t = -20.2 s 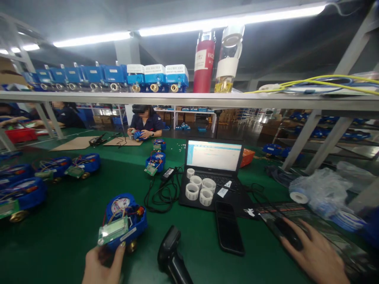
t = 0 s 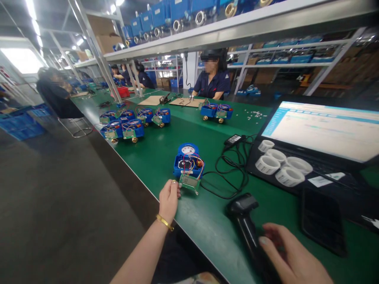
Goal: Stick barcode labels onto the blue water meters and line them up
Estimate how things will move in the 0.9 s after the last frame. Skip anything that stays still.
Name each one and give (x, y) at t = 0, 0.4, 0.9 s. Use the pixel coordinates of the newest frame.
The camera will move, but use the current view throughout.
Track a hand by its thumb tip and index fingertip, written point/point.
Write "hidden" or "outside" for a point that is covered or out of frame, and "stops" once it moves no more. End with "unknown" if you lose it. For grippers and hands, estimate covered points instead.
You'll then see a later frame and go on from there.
black handheld barcode scanner: (247, 226) (240, 218) (207, 205)
left hand: (176, 182)/(179, 190) (180, 183)/(180, 190) (176, 169)/(171, 176)

